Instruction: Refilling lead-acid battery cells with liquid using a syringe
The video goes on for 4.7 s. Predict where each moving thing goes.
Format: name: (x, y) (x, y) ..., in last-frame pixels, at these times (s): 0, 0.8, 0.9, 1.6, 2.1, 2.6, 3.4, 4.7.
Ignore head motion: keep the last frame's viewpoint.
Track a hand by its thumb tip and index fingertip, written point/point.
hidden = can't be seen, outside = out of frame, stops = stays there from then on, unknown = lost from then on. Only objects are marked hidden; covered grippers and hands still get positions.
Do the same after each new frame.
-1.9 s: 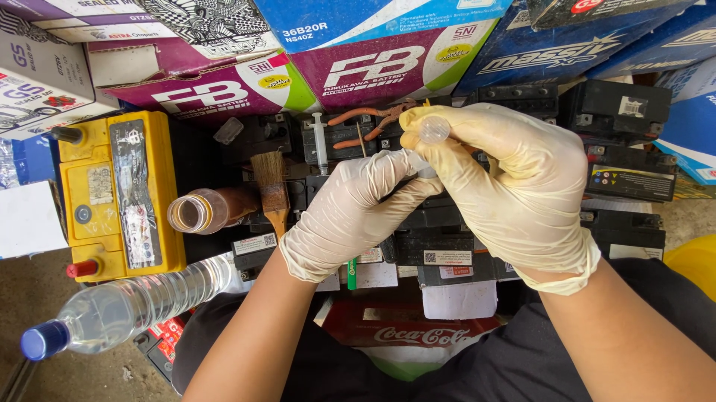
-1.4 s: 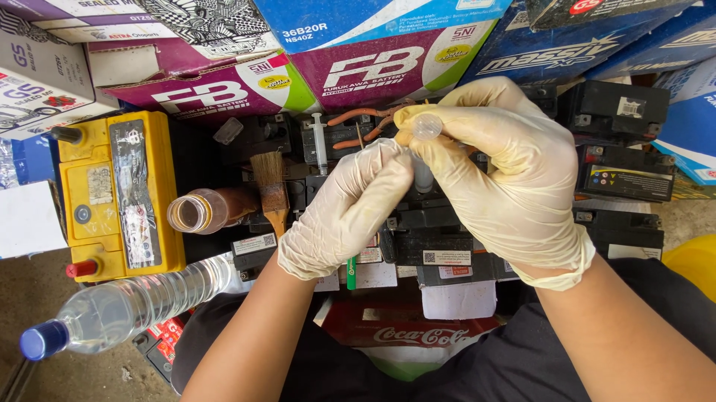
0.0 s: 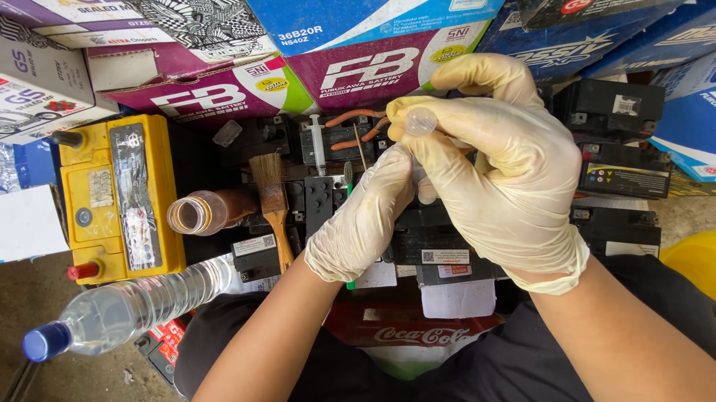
large clear syringe with green needle hub: (421, 147) (418, 149) (419, 149) (417, 147) (416, 140) (423, 131) (419, 143) outside
left hand: (402, 148)/(418, 187) (396, 158)/(416, 177) (401, 156)/(427, 109) (399, 163)/(421, 109) (404, 163)/(422, 103) (408, 165)/(422, 177) (407, 184)/(422, 141) outside
right hand: (414, 117)/(404, 113) (411, 118)/(402, 112) (413, 121)/(405, 116) (402, 119)/(394, 115) (400, 105)/(390, 102) (410, 102)/(404, 78) (401, 121)/(391, 110) outside

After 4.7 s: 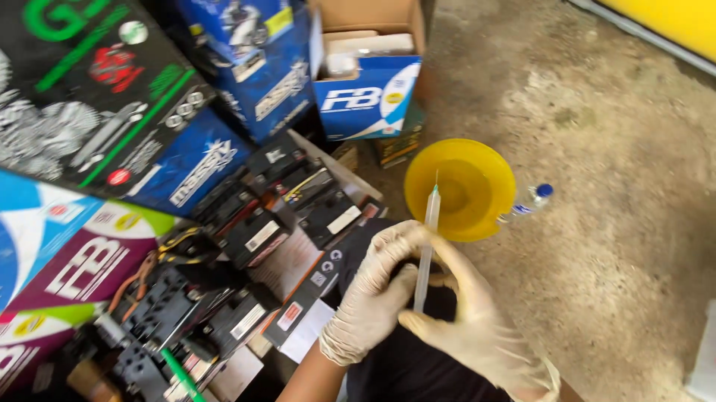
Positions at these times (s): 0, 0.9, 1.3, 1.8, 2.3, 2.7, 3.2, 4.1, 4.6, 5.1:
large clear syringe with green needle hub: (426, 248) (458, 219) (457, 217) (458, 211) (459, 213) (456, 212) (454, 209) (393, 216) (99, 318) (33, 317)
left hand: (410, 270)/(425, 235) (464, 229)/(449, 215) (473, 203)/(462, 200) (456, 190)/(459, 191) (458, 192)/(458, 198) (468, 185)/(463, 195) (454, 187)/(452, 191) (392, 234)/(381, 191) (102, 330)/(103, 293) (73, 325)/(54, 303)
right hand: (404, 311)/(422, 233) (436, 248)/(441, 217) (440, 235)/(443, 216) (444, 225)/(450, 204) (442, 231)/(447, 213) (447, 223)/(449, 208) (444, 223)/(444, 207) (400, 221)/(390, 196) (78, 317)/(47, 294) outside

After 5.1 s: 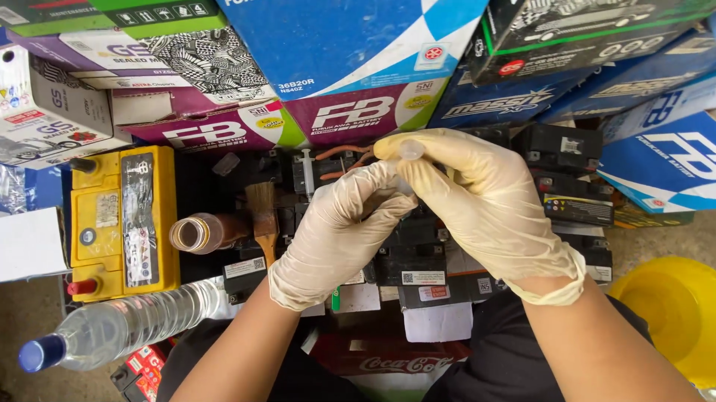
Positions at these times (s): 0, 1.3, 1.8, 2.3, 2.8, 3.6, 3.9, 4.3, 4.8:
large clear syringe with green needle hub: (407, 170) (386, 168) (388, 164) (387, 158) (388, 156) (392, 151) (388, 153) (378, 156) (379, 159)
left hand: (412, 202)/(420, 166) (396, 194)/(402, 167) (397, 188)/(406, 157) (399, 183)/(412, 155) (397, 184)/(405, 150) (400, 188)/(404, 152) (395, 185)/(409, 171) (387, 186)/(398, 157) (392, 190)/(404, 167)
right hand: (398, 159)/(380, 147) (378, 158)/(363, 152) (383, 151)/(365, 145) (384, 137)/(371, 130) (385, 133)/(374, 123) (390, 124)/(379, 115) (381, 130)/(373, 128) (364, 145)/(363, 138) (374, 153)/(367, 135)

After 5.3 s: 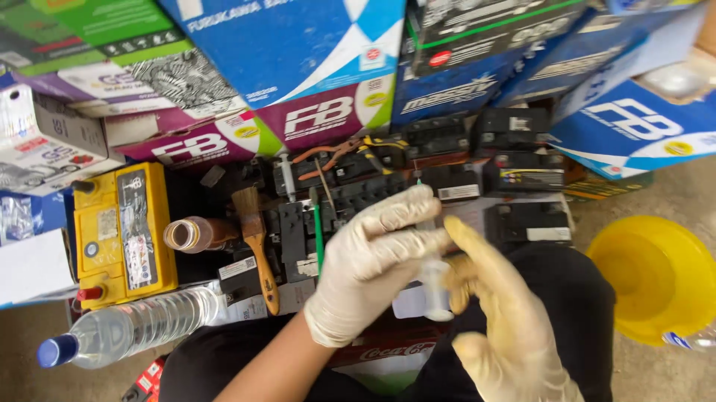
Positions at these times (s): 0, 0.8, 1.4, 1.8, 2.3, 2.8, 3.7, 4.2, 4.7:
large clear syringe with green needle hub: (432, 262) outside (711, 350) (690, 337) (682, 324) (687, 313) (359, 135) (349, 131) (347, 154)
left hand: (436, 257)/(443, 230) (693, 369)/outside (676, 363)/(674, 339) (678, 359)/(666, 318) (663, 335)/(663, 307) (673, 314)/(698, 288) (354, 154)/(375, 123) (348, 153)/(360, 122) (350, 171)/(366, 151)
right hand: (474, 349)/(458, 225) (683, 384)/outside (688, 366)/(708, 342) (672, 356)/(694, 328) (670, 334)/(674, 317) (663, 319)/(674, 292) (356, 141)/(349, 116) (349, 139)/(339, 115) (342, 143)/(330, 140)

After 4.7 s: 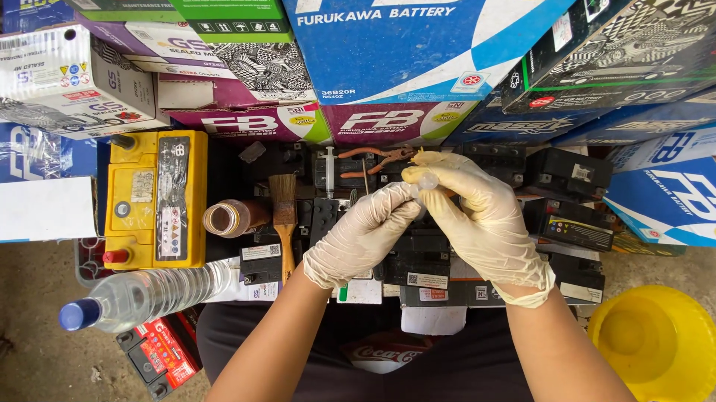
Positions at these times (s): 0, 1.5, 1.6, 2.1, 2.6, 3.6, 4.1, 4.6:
large clear syringe with green needle hub: (422, 192) (423, 182) (423, 182) (432, 183) (435, 180) (432, 198) (453, 214) (531, 336)
left hand: (417, 208)/(438, 189) (428, 207)/(435, 175) (428, 208)/(438, 177) (432, 209)/(444, 179) (432, 212)/(444, 180) (402, 247)/(398, 201) (399, 243)/(398, 203) (541, 325)/(556, 326)
right hand: (425, 185)/(410, 175) (425, 170)/(415, 160) (427, 168)/(417, 159) (440, 166)/(429, 156) (440, 163)/(434, 155) (440, 176)/(437, 171) (459, 205)/(455, 191) (503, 391)/(516, 394)

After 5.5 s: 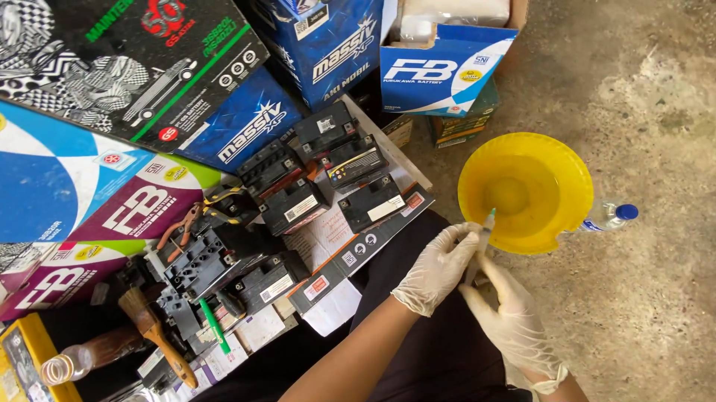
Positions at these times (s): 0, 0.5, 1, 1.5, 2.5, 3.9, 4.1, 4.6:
large clear syringe with green needle hub: (480, 246) (505, 237) (511, 228) (496, 228) (108, 259) (67, 302) (76, 295) (133, 266)
left hand: (477, 235)/(484, 233) (494, 265)/(496, 231) (512, 249)/(509, 230) (492, 247)/(496, 228) (168, 306)/(126, 283) (168, 301)/(131, 275) stops
right hand: (463, 287)/(473, 250) (494, 263)/(498, 236) (510, 242)/(510, 227) (482, 260)/(493, 232) (100, 246)/(101, 226) (63, 299)/(60, 299) (73, 293)/(66, 293) (132, 254)/(130, 243)

